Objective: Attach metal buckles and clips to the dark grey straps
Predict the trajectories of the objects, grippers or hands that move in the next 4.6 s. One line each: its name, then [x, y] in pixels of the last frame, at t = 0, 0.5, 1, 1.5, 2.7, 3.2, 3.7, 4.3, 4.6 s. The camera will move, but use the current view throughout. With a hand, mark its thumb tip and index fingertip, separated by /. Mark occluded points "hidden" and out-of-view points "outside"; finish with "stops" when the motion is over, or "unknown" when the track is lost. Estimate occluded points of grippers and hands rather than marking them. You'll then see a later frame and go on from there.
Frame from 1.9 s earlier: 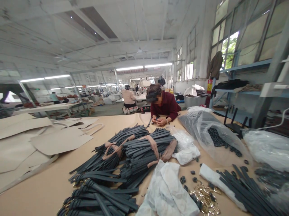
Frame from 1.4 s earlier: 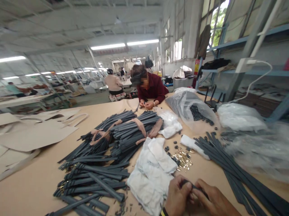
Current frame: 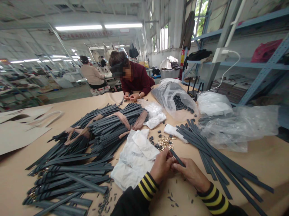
dark grey strap: [178, 158] [176, 165] [176, 165] [172, 174] [169, 177] [167, 175] [192, 205] [169, 182] [173, 201]
gold metal buckle: hidden [170, 169] [169, 170] [167, 166] [172, 182] [171, 179] [173, 181] [174, 177] [173, 189]
left hand: [174, 159]/[173, 159] [170, 163]/[172, 173] [169, 165]/[171, 169] [166, 161]/[166, 164] [170, 176]/[173, 180] [168, 175]/[170, 180] [171, 178]/[172, 181] [169, 182]/[174, 180] [174, 189]/[174, 189]
right hand: [174, 164]/[172, 167] [171, 171]/[173, 176] [170, 170]/[173, 173] [176, 176]/[173, 175] [175, 183]/[171, 182] [172, 181]/[172, 184] [173, 181]/[177, 181] [173, 182]/[177, 182] [172, 195]/[176, 191]

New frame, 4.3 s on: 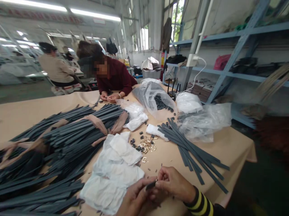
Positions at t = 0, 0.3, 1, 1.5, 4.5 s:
dark grey strap: [151, 187] [155, 207] [157, 192] [155, 180] [147, 173]
gold metal buckle: [156, 181] [155, 194] hidden hidden hidden
left hand: [151, 187]/[156, 183] [156, 194]/[156, 193] [152, 183]/[149, 189] [153, 180]/[151, 183] [142, 174]/[145, 173]
right hand: [155, 186]/[159, 184] [154, 201]/[158, 194] [153, 199]/[157, 206] [154, 184]/[158, 190] [153, 171]/[154, 169]

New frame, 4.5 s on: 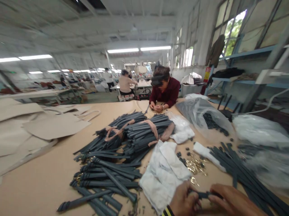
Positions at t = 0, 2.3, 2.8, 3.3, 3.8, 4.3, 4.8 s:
dark grey strap: [203, 195] hidden [104, 154] hidden hidden hidden hidden
dark grey strap: hidden hidden hidden hidden [245, 178] [215, 204] [204, 215]
left hand: [198, 193]/[200, 194] [201, 192]/[199, 189] [103, 139]/[104, 146] [161, 168]/[161, 161] [199, 180]/[200, 180] [191, 173]/[193, 187] [184, 166]/[184, 174]

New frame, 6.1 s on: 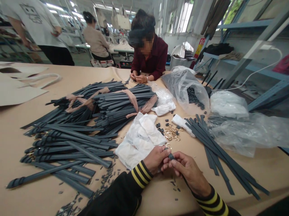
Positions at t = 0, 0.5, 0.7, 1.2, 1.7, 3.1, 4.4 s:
dark grey strap: [177, 164] [184, 171] [187, 173] [179, 172] [173, 160] [187, 178] [177, 152]
left hand: [172, 148]/[169, 158] [170, 149]/[172, 152] [163, 142]/[162, 136] [162, 141]/[160, 146] [162, 141]/[161, 143] [164, 140]/[161, 142] [165, 126]/[165, 128]
right hand: [171, 160]/[168, 162] [174, 157]/[171, 160] [176, 155]/[172, 158] [176, 163]/[169, 164] [174, 164]/[170, 155] [179, 158]/[172, 160] [178, 154]/[177, 154]

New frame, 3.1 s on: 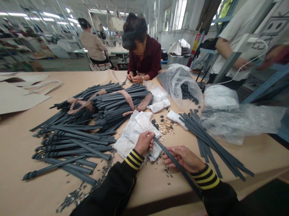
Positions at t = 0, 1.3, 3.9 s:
dark grey strap: [177, 164] [170, 144] hidden
left hand: [157, 133]/[155, 136] [159, 121]/[159, 124] [152, 115]/[153, 115]
right hand: [170, 148]/[164, 151] [171, 145]/[170, 146] unknown

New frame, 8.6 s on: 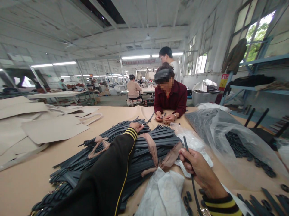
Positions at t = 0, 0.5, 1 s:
dark grey strap: [192, 174] [193, 175] [177, 165]
right hand: [181, 149]/[181, 156] [181, 148]/[182, 155] [163, 138]/[162, 125]

